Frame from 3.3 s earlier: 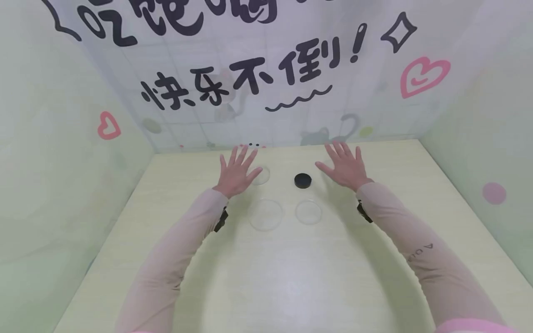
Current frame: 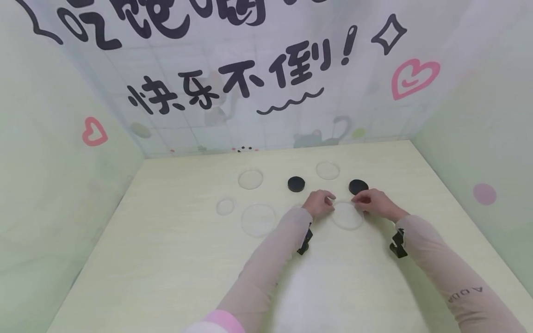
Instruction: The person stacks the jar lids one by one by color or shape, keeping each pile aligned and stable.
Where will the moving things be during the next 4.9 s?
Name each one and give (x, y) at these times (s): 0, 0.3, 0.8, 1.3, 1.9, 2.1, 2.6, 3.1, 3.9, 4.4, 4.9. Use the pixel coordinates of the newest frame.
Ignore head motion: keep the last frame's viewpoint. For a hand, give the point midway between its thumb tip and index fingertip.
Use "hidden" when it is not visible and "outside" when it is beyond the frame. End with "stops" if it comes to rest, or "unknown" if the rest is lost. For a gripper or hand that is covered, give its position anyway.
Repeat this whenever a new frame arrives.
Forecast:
large clear round lid: (347, 215) (347, 215) (347, 215) (344, 208) (326, 200) (318, 199) (299, 195) (279, 199) (260, 211) (258, 215) (258, 217)
left hand: (337, 204) (337, 205) (336, 205) (335, 198) (316, 191) (309, 188) (291, 186) (269, 191) (250, 203) (249, 207) (248, 209)
right hand: (357, 205) (358, 205) (357, 205) (357, 197) (338, 188) (330, 186) (312, 185) (290, 189) (271, 200) (270, 205) (270, 207)

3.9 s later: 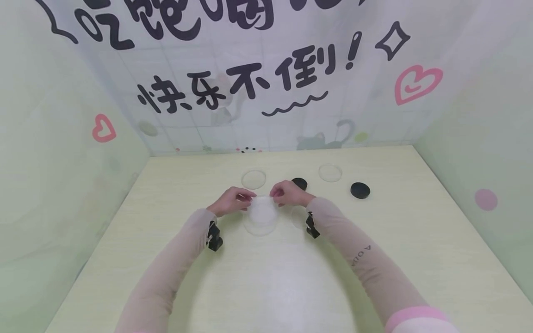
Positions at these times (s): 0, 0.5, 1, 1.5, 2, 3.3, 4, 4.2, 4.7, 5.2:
left hand: (253, 202) (252, 206) (252, 208) (253, 208) (253, 209) (243, 185) (241, 179) (242, 179) (243, 180) (244, 183)
right hand: (274, 200) (273, 204) (273, 206) (272, 206) (272, 206) (274, 184) (271, 177) (267, 179) stops

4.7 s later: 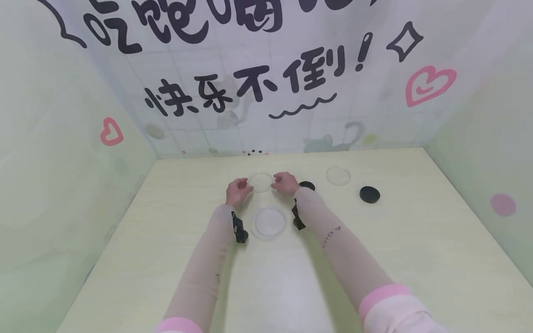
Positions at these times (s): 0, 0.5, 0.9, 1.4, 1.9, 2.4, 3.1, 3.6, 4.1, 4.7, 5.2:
medium clear round lid: (261, 182) (261, 183) (262, 186) (263, 189) (263, 192) (263, 192) (263, 188) (264, 187) (265, 193) (267, 203) (268, 208)
left hand: (250, 183) (251, 186) (251, 187) (252, 191) (251, 193) (252, 191) (251, 186) (252, 184) (253, 191) (256, 199) (258, 200)
right hand: (273, 181) (273, 182) (273, 185) (277, 187) (276, 189) (274, 187) (274, 181) (274, 181) (277, 188) (278, 194) (279, 199)

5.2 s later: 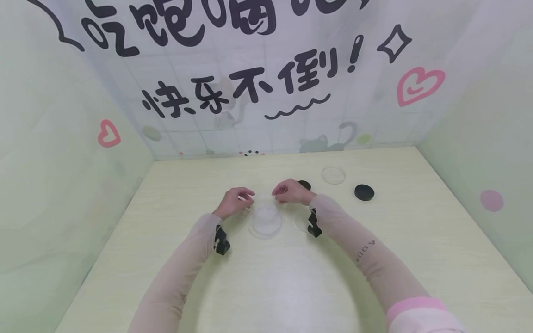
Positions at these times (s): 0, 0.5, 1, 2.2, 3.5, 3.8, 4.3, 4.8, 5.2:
medium clear round lid: (264, 206) (265, 213) (266, 217) stops
left hand: (254, 199) (256, 205) (256, 209) (257, 211) (270, 197) (282, 194) (298, 188) (314, 182) (325, 179)
right hand: (275, 198) (275, 204) (276, 208) (275, 210) (291, 195) (300, 192) (319, 182) (334, 172) (343, 167)

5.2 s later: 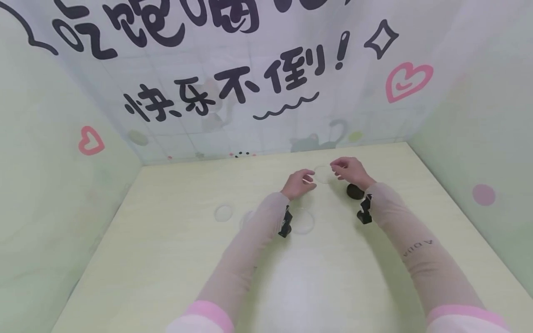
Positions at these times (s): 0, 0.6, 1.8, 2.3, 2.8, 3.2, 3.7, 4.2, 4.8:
smaller clear round lid: (325, 173) (325, 173) (323, 177) (324, 182) (326, 186) stops
right hand: (333, 166) (340, 166) (337, 174) (338, 179) stops

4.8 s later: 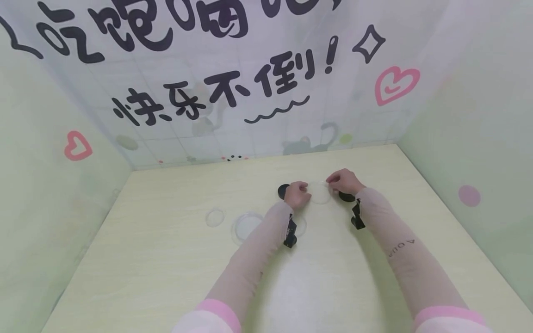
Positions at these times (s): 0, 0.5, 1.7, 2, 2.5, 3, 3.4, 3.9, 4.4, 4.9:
smaller clear round lid: (319, 192) (314, 184) (275, 189) (265, 195) (255, 207) (250, 218) (248, 223) stops
left hand: (310, 191) (306, 182) (264, 184) (255, 190) (246, 200) (242, 211) (239, 214) stops
right hand: (330, 184) (327, 177) (286, 179) (276, 186) (266, 197) (259, 208) (257, 213) stops

